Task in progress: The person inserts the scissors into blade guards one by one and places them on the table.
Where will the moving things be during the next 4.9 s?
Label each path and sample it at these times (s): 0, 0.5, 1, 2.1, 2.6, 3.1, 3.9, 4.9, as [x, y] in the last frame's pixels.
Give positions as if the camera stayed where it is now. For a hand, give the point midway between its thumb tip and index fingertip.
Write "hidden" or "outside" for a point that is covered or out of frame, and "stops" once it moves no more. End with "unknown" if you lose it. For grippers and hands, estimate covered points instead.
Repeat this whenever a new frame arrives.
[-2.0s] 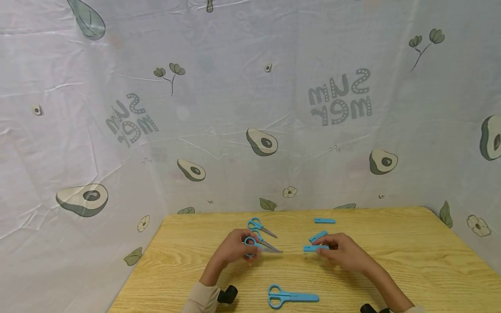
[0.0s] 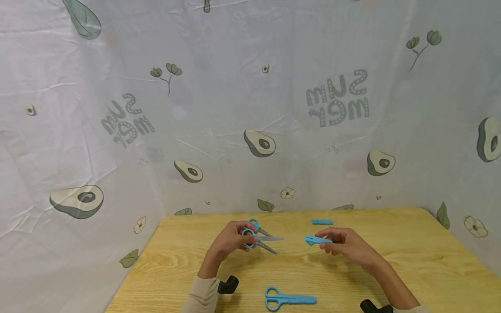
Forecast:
blue-handled scissors: [260, 238] [260, 239] [261, 239] [263, 240] [266, 242] [269, 243] [271, 245] [274, 248]
blue blade guard: [319, 240] [318, 239] [319, 240] [313, 243] [312, 244] [310, 245] [307, 247] [303, 250]
left hand: [263, 237] [263, 237] [264, 237] [267, 239] [269, 240] [271, 241] [273, 242] [278, 245]
right hand: [323, 240] [322, 238] [323, 239] [318, 242] [317, 244] [315, 244] [312, 246] [308, 249]

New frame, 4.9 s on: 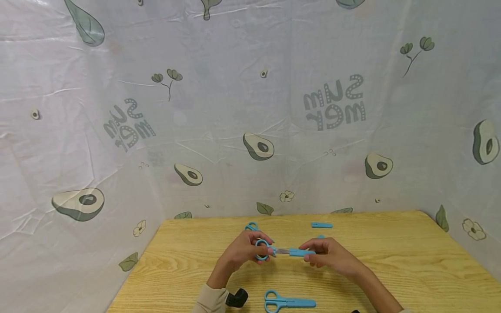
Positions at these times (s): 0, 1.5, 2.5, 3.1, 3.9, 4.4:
blue-handled scissors: [273, 250] [276, 253] [276, 246] [277, 243] [280, 243] [282, 244]

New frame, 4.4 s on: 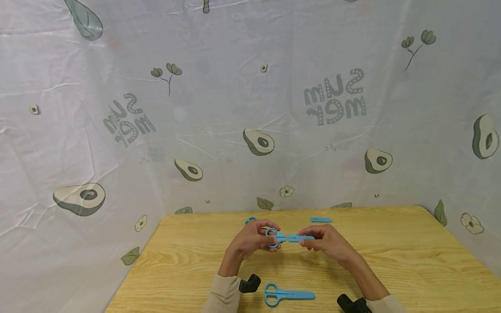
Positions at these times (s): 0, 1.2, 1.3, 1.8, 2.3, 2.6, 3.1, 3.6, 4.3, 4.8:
blue-handled scissors: [282, 238] [284, 244] [284, 246] [282, 254] [278, 260] [279, 265] [280, 268] [278, 275] stops
blue blade guard: [301, 238] [300, 245] [299, 247] [299, 255] [294, 261] [296, 266] [296, 270] [294, 277] stops
left hand: [284, 236] [285, 242] [285, 242] [281, 250] [274, 256] [275, 260] [276, 263] [271, 266] [256, 254] [249, 249]
right hand: [304, 237] [302, 245] [302, 246] [307, 254] [304, 260] [306, 266] [307, 272] [307, 275] [319, 268] [327, 260]

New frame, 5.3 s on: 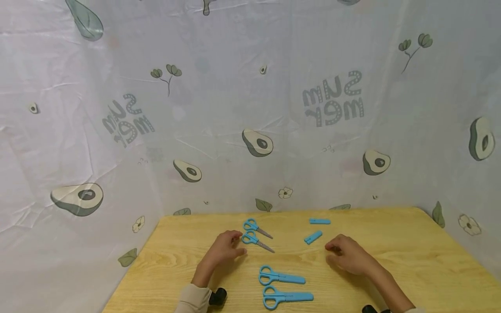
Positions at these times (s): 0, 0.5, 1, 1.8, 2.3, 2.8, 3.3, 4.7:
blue-handled scissors: [257, 243] [257, 243] [255, 237] [255, 239] [256, 241] [257, 245] [256, 245] [242, 245]
blue blade guard: [313, 237] [313, 237] [310, 233] [314, 238] [315, 241] [314, 245] [316, 243] [329, 248]
left hand: [249, 243] [255, 237] [258, 238] [259, 241] [258, 244] [258, 248] [255, 248] [244, 246]
right hand: [330, 252] [324, 243] [316, 236] [319, 242] [321, 244] [320, 249] [321, 248] [331, 250]

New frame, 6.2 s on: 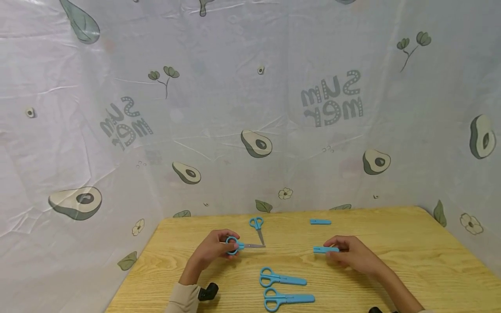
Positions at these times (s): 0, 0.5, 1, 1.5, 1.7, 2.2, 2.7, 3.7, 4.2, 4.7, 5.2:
blue-handled scissors: [243, 246] [245, 244] [252, 243] [253, 244] [253, 244] [255, 242] [258, 243] [264, 237] [265, 238] [266, 240] [270, 243]
blue blade guard: [326, 250] [318, 248] [314, 249] [311, 250] [310, 249] [305, 246] [306, 246] [306, 237] [304, 238] [304, 241] [301, 244]
left hand: [244, 243] [246, 241] [253, 240] [254, 240] [254, 240] [256, 240] [259, 240] [264, 235] [265, 235] [267, 237] [271, 239]
right hand: [329, 249] [321, 247] [318, 249] [315, 250] [313, 249] [309, 246] [310, 246] [309, 238] [309, 238] [309, 241] [305, 244]

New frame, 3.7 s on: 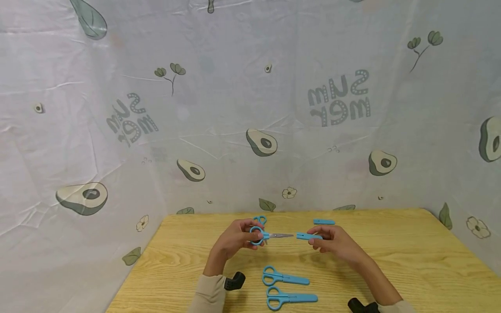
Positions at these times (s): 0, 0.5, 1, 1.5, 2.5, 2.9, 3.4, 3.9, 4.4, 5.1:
blue-handled scissors: [268, 236] [269, 237] [269, 239] [274, 242] [276, 243] [276, 242] [278, 240] stops
blue blade guard: [309, 237] [308, 238] [308, 241] [304, 243] [298, 245] [297, 243] [300, 241] [299, 242] [301, 242] [301, 238]
left hand: [268, 234] [269, 234] [270, 236] [275, 238] [276, 239] [277, 238] stops
right hand: [313, 238] [312, 238] [312, 241] [309, 243] [303, 245] [302, 243] [303, 240] stops

